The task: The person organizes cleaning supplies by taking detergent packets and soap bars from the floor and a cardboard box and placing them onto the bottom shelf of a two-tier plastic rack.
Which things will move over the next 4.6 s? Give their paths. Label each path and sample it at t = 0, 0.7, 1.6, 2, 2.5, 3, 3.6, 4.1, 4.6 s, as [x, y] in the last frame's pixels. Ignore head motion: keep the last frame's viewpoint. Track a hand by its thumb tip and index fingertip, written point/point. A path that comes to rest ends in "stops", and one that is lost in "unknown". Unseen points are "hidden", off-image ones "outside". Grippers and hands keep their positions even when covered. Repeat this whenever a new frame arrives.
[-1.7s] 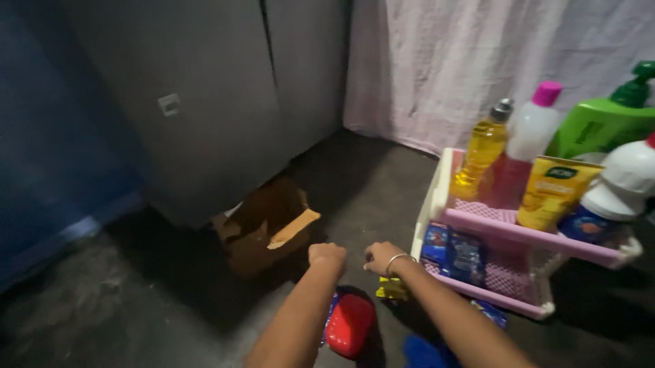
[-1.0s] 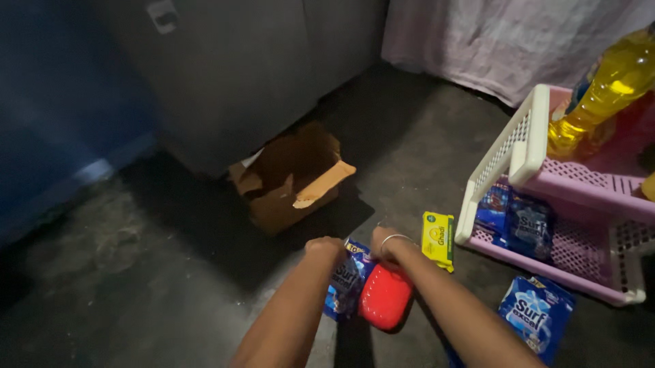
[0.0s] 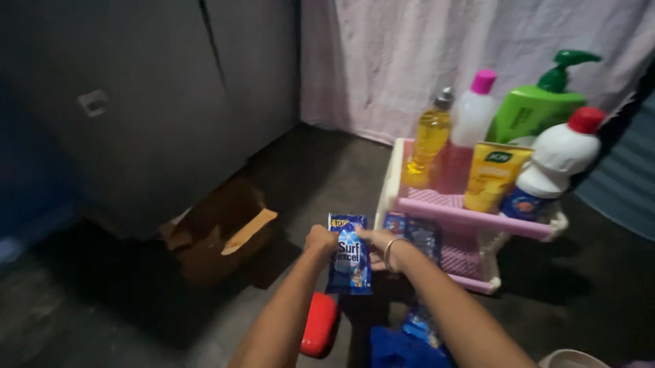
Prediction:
blue Surf Excel detergent packet: [349, 255] [460, 253] [455, 253] [452, 251] [457, 254] [457, 254] [457, 254] hidden hidden
blue Surf Excel detergent packet: [421, 325] [421, 325] [421, 325] [421, 325] [421, 325] [421, 325] [434, 318] [446, 287] [460, 251]
left hand: [336, 235]/[329, 239] [455, 275]/[441, 263] [449, 272]/[447, 272] [450, 277]/[448, 276] [439, 313]/[440, 297] [445, 340]/[429, 328] [438, 349]/[406, 315] [427, 294]/[418, 288] [446, 264]/[438, 256]
right hand: [358, 231]/[357, 243] [475, 253]/[477, 251] [463, 260]/[465, 255] [459, 260]/[453, 255] [444, 295]/[441, 288] [440, 309]/[448, 307] [446, 313]/[446, 319] [456, 279]/[456, 284] [476, 280]/[471, 280]

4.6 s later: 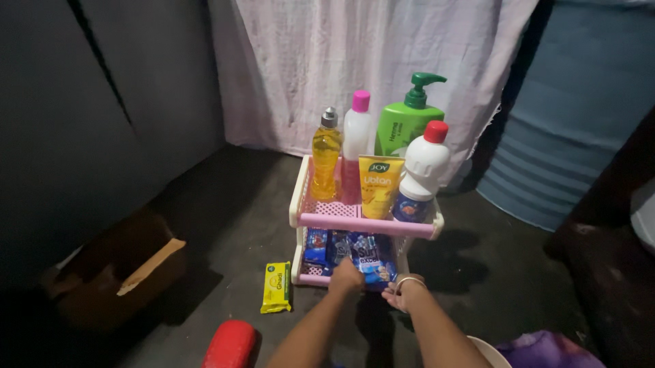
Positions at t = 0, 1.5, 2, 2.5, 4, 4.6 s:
yellow Ghadi soap bar: [276, 286] [276, 286] [276, 286] [276, 286] [327, 253] [323, 194]
left hand: [358, 272]/[352, 265] [348, 271]/[337, 273] [280, 304]/[267, 289] [252, 312]/[250, 309] [303, 223]/[304, 225] [314, 193]/[304, 183]
right hand: [393, 282]/[389, 283] [346, 267]/[344, 267] [292, 286]/[299, 284] [254, 302]/[282, 276] [338, 270]/[319, 249] [331, 215]/[338, 187]

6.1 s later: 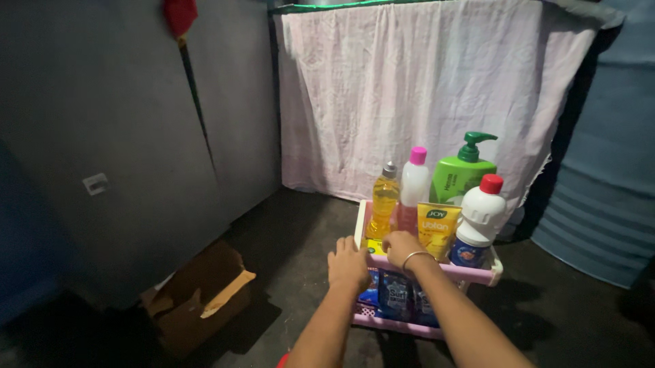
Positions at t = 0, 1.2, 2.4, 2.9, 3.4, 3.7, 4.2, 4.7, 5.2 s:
yellow Ghadi soap bar: [376, 247] [389, 251] [389, 251] [389, 251] [389, 251] [389, 251] hidden hidden hidden
red plastic soap case: hidden hidden outside [307, 365] [331, 343] [351, 316] [397, 253] [389, 235] [392, 234]
left hand: [364, 275]/[366, 255] [367, 336]/[367, 295] outside/[284, 351] outside/[287, 357] [337, 367]/[315, 328] [361, 348]/[347, 301] [389, 256]/[378, 244] [368, 238]/[367, 231] [375, 239]/[371, 227]
right hand: [391, 249]/[386, 248] [372, 304]/[374, 294] outside/[301, 360] outside/[296, 345] [334, 357]/[326, 327] [363, 337]/[352, 307] [405, 279]/[416, 250] [396, 258]/[412, 219] [396, 254]/[407, 225]

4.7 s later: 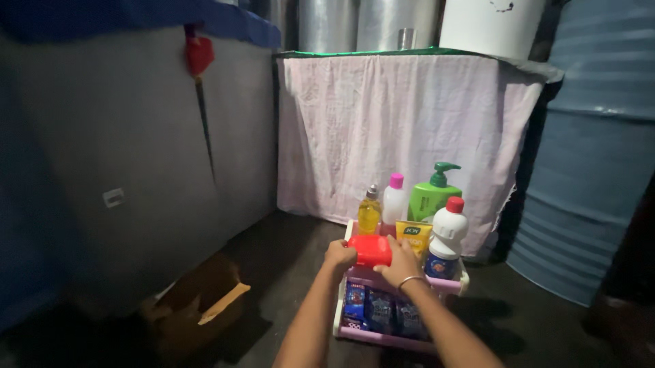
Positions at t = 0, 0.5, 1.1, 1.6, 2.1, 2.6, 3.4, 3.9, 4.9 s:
left hand: [352, 252]/[352, 247] [358, 254]/[356, 245] [362, 256]/[355, 244] [366, 265]/[350, 240] [367, 254]/[354, 244] [374, 262]/[358, 239] [359, 246]/[356, 247] [357, 259]/[357, 240] [368, 255]/[367, 244]
right hand: [375, 269]/[390, 236] [376, 266]/[385, 242] [378, 267]/[386, 243] [376, 267]/[386, 244] [373, 252]/[390, 243] [374, 257]/[384, 247] [372, 264]/[383, 246] [373, 266]/[384, 248] [389, 258]/[390, 256]

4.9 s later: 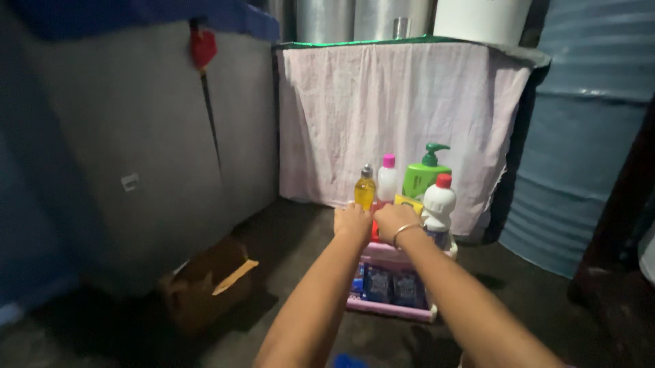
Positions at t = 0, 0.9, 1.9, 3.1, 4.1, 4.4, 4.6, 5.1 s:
yellow Joy tube with dark red cap: hidden hidden outside [316, 347] [366, 211] [385, 211] [406, 222] [399, 281]
left hand: [366, 225]/[365, 215] [357, 272]/[355, 263] outside/[331, 367] [309, 330]/[307, 323] [353, 219]/[346, 211] [356, 217]/[354, 211] [361, 223]/[360, 218] [378, 267]/[374, 260]
right hand: [384, 226]/[385, 225] [373, 276]/[365, 268] outside/[349, 359] [345, 332]/[334, 330] [381, 198]/[382, 202] [396, 189]/[401, 190] [414, 201]/[417, 202] [405, 263]/[410, 260]

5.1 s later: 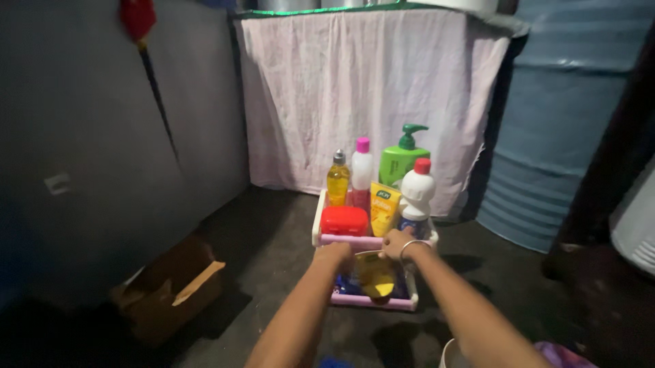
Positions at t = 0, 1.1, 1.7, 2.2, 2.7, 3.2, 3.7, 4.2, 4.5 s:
yellow Joy tube with dark red cap: [376, 276] [332, 276] stops
blue cloth: [334, 364] [334, 364] [334, 364] [334, 364] [334, 364] [334, 364] [334, 364] [355, 321] [370, 291]
left hand: [351, 267]/[348, 258] [315, 291]/[311, 280] [327, 283]/[322, 288] [324, 293]/[325, 285] [334, 313]/[331, 300] [341, 348]/[342, 325] outside/[344, 357] [347, 307]/[335, 296] [352, 292]/[335, 272]
right hand: [382, 257]/[386, 253] [347, 269]/[354, 269] [347, 269]/[347, 256] [344, 272]/[351, 272] [343, 287]/[343, 264] [354, 301]/[348, 284] outside/[355, 358] [358, 326]/[351, 312] [373, 292]/[377, 275]

